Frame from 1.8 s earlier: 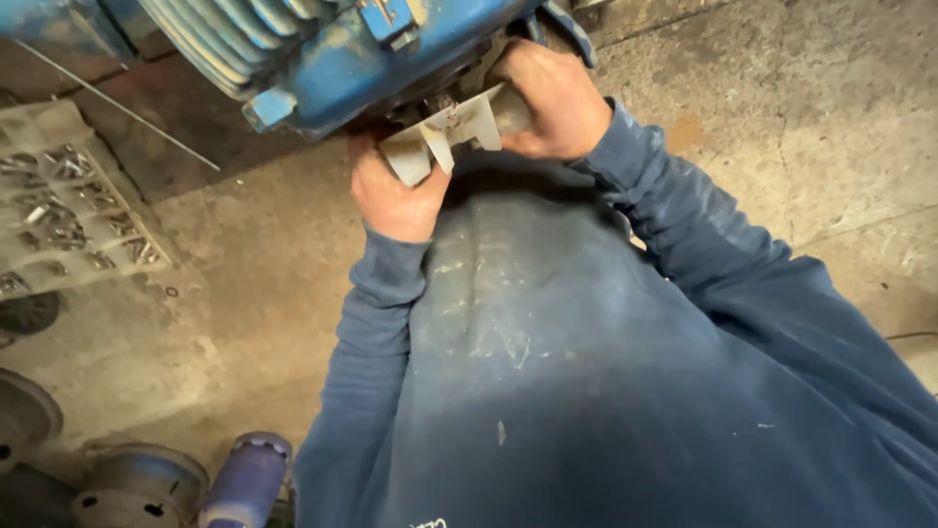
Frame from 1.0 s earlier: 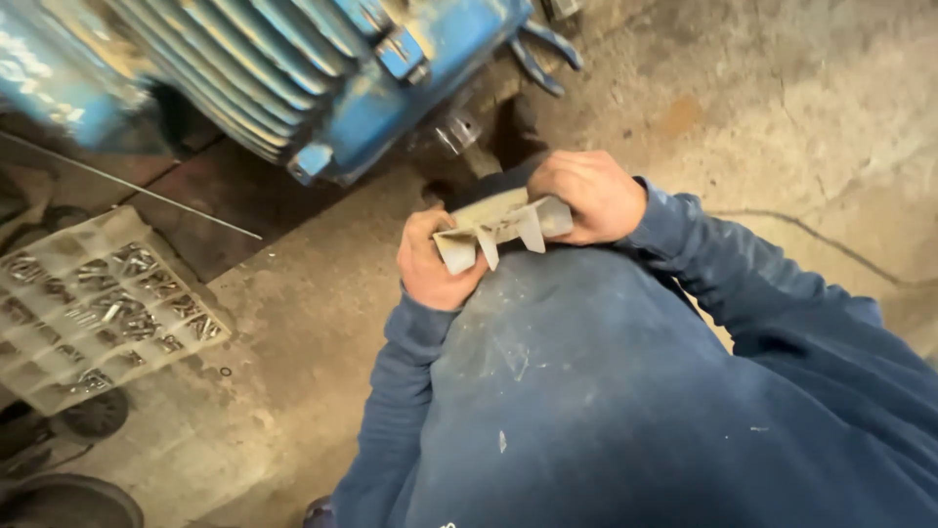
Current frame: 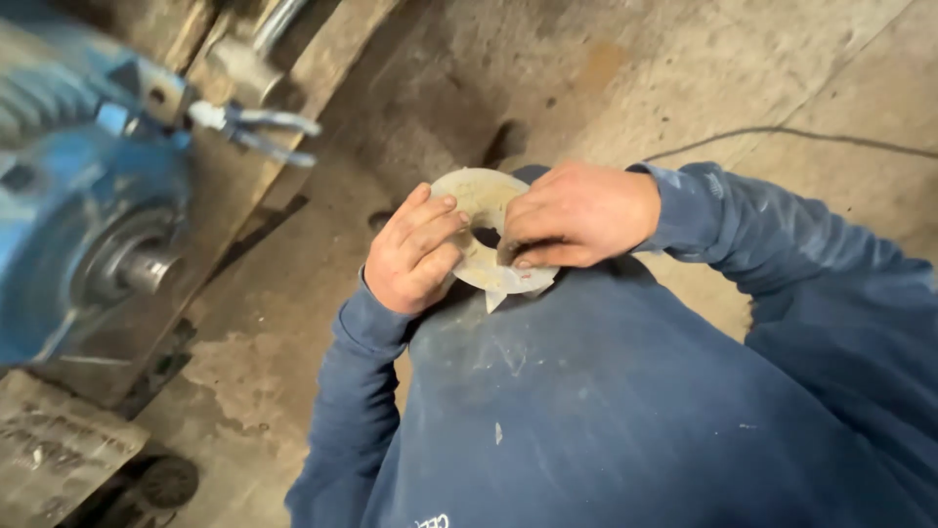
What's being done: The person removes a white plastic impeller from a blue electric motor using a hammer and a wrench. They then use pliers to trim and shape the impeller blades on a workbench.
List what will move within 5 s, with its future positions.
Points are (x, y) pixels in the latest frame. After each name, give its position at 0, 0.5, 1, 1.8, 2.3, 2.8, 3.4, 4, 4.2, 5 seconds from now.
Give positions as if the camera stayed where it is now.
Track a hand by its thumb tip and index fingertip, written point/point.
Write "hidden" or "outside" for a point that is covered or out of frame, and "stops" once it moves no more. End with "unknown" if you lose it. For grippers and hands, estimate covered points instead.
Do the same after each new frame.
white plastic impeller: (487, 235) (417, 240) (469, 90) (594, 45) (584, 35) outside outside outside outside outside
left hand: (459, 244)/(448, 245) (375, 240)/(364, 229) (439, 115)/(442, 71) (615, 29)/outside (558, 23)/outside outside outside outside outside outside
right hand: (525, 265)/(510, 256) (449, 270)/(443, 255) (499, 115)/(490, 110) (585, 41)/(565, 46) (611, 0)/(591, 2) outside outside outside outside outside

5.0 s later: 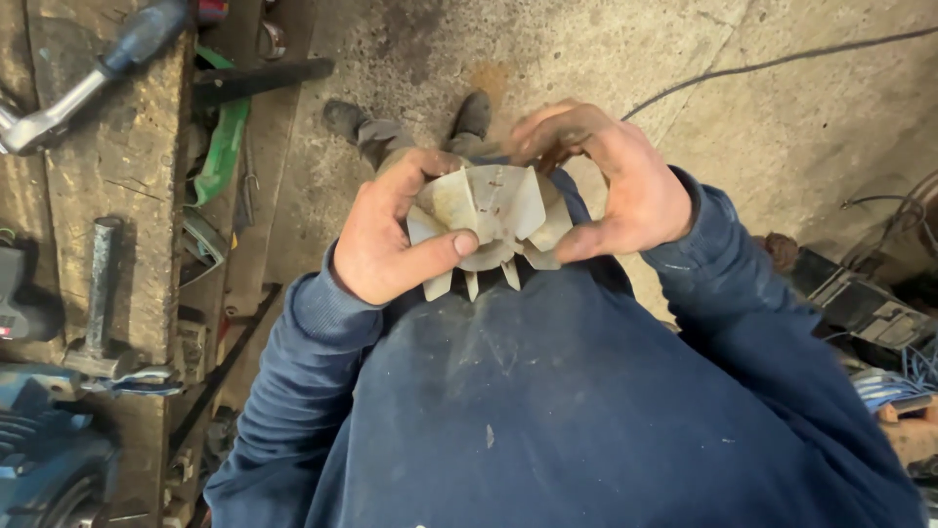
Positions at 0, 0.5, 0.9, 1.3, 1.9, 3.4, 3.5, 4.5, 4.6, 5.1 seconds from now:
white plastic impeller: (487, 227) (481, 235) (475, 258) (468, 248) (477, 254) (468, 252) (466, 251) (409, 207) (419, 218) (380, 195)
left hand: (471, 244)/(463, 177) (441, 243)/(437, 160) (463, 256)/(464, 176) (459, 267)/(455, 211) (472, 284)/(453, 225) (465, 267)/(432, 217) (461, 269)/(432, 221) (409, 246)/(390, 223) (417, 248)/(398, 223) (401, 243)/(377, 230)
right hand: (552, 241)/(533, 158) (502, 220)/(491, 207) (486, 246)/(484, 225) (475, 256)/(476, 228) (496, 266)/(487, 245) (494, 262)/(480, 237) (496, 263)/(479, 240) (470, 206)/(461, 180) (470, 207)/(450, 181) (434, 235)/(410, 210)

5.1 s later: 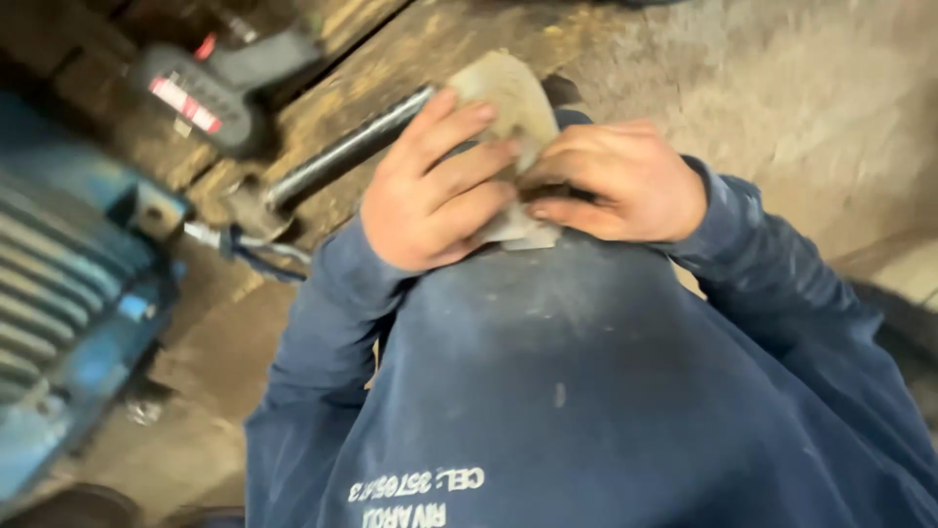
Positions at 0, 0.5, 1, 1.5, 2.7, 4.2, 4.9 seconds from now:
white plastic impeller: (506, 147) (525, 149) (519, 149) (518, 156) (530, 182) (522, 195) (527, 196)
left hand: (496, 202)/(498, 179) (505, 197)/(500, 192) (511, 213)/(510, 190) (513, 212)/(508, 180) (499, 216)/(505, 169) (510, 189)/(532, 137) (524, 200)/(543, 146)
right hand: (538, 205)/(533, 172) (551, 213)/(560, 188) (541, 203)/(544, 177) (547, 212)/(539, 183) (636, 149)/(634, 130) (539, 186)/(535, 175) (554, 172)/(551, 177)

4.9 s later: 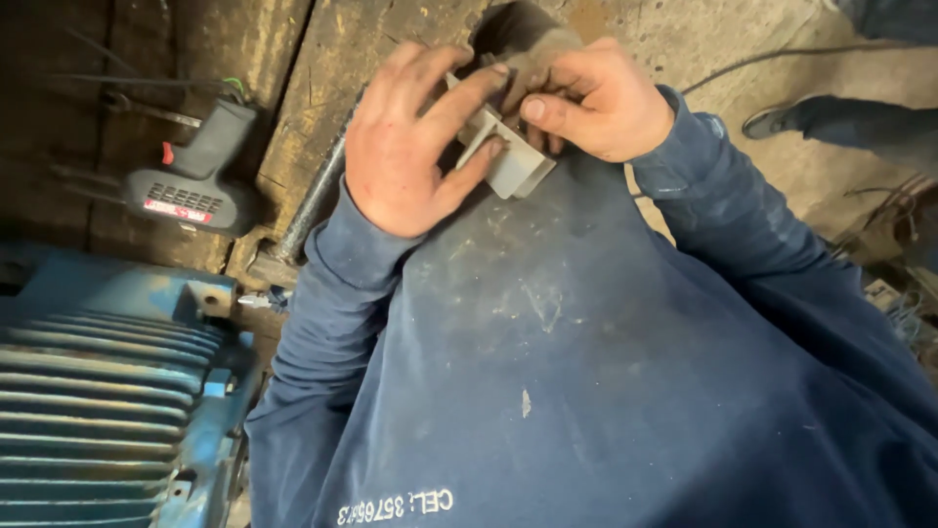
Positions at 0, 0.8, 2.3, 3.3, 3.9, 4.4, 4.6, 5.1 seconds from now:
white plastic impeller: (498, 139) (481, 141) (481, 118) (485, 129) (504, 128) (481, 113) (461, 106) (334, 130)
metal-handled hammer: (311, 202) (311, 202) (311, 202) (311, 202) (311, 202) (311, 202) (311, 202) (262, 129)
left hand: (492, 144)/(494, 74) (479, 185)/(461, 139) (485, 191)/(441, 157) (475, 174)/(459, 119) (494, 148)/(477, 84) (491, 175)/(461, 137) (484, 171)/(467, 136) (380, 173)/(346, 156)
right hand: (530, 106)/(531, 112) (513, 189)/(508, 171) (506, 196)/(502, 169) (515, 165)/(512, 152) (528, 125)/(527, 115) (538, 107)/(536, 92) outside (348, 81)/(300, 71)

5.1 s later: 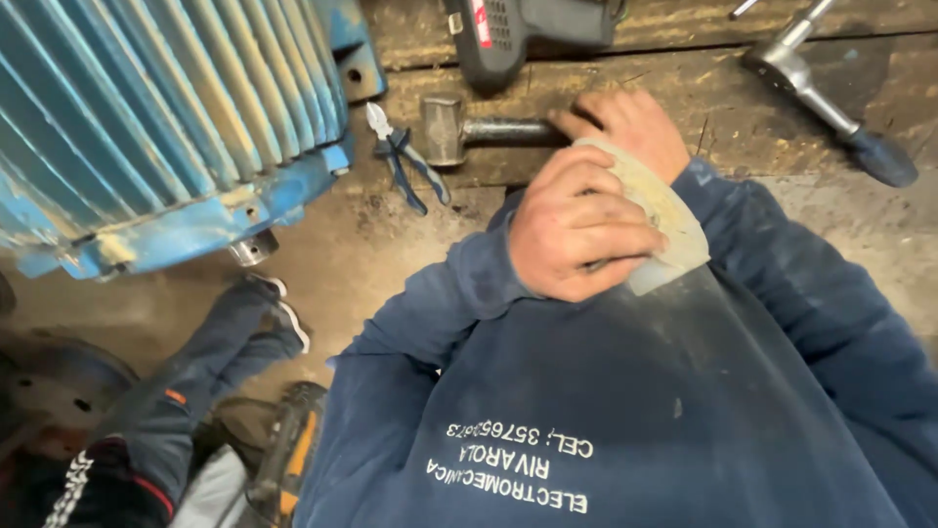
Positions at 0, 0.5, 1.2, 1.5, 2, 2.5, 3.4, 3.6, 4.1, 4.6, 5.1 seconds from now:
white plastic impeller: (652, 217) (615, 202) (403, 232) (389, 240) (435, 254) (433, 252) (394, 271) (392, 262) (385, 248) (440, 220) (457, 216)
blue-handled cutting pliers: (402, 155) (402, 155) (402, 155) (347, 117) (550, 133) (537, 227) (505, 173) (550, 66) (589, 109) (524, 218) (516, 223)
metal-handled hammer: (520, 131) (584, 133) (437, 113) stops
left hand: (639, 259)/(659, 243) (609, 227)/(609, 203) (417, 269)/(398, 269) (406, 269)/(363, 275) (431, 294)/(392, 296) (447, 291)/(421, 279) (412, 267)/(383, 248) (399, 259)/(374, 241) (394, 265)/(366, 246) (443, 269)/(405, 267) (465, 261)/(433, 257)
right hand: (584, 152)/(562, 117) (630, 144)/(629, 112) (394, 177)/(348, 150) (401, 158)/(366, 130) (554, 186)/(524, 113) (548, 226)/(511, 190) (496, 189)/(442, 181) (546, 122)/(523, 102) (561, 168)/(529, 111) (548, 195)/(480, 166) (548, 202)/(469, 171)

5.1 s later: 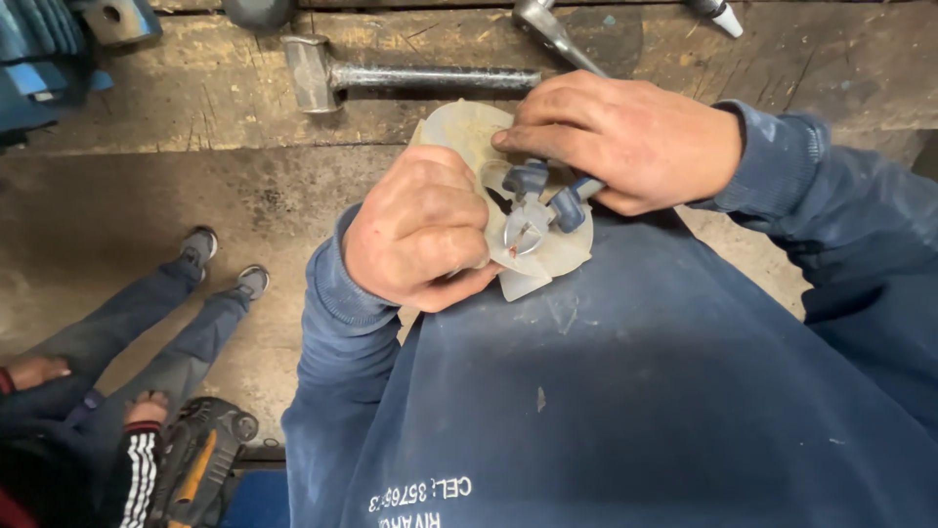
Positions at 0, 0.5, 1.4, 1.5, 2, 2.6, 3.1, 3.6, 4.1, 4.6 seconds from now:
white plastic impeller: (498, 195) (505, 194) (501, 197) (508, 195) (513, 195) (512, 193) (512, 199) (520, 194) (516, 200) (516, 203)
blue-handled cutting pliers: (545, 199) (548, 201) (650, 145) (645, 176) (602, 226) (611, 236) (623, 248) (611, 239) (626, 203) (585, 231)
left hand: (502, 250)/(475, 250) (512, 245)/(484, 244) (492, 260)/(486, 269) (494, 271)/(499, 277) (505, 272)/(516, 269) (510, 262)/(519, 264) (511, 266)/(518, 268) (513, 278)/(522, 275) (512, 265)/(506, 276) (513, 273)/(511, 279)
right hand: (586, 175)/(505, 135) (596, 168)/(516, 139) (645, 204)/(609, 158) (659, 210)/(616, 158) (679, 214)/(601, 157) (675, 243)/(626, 186) (717, 276)/(633, 221) (689, 239)/(628, 182) (691, 213)/(633, 148) (648, 209)/(583, 166)

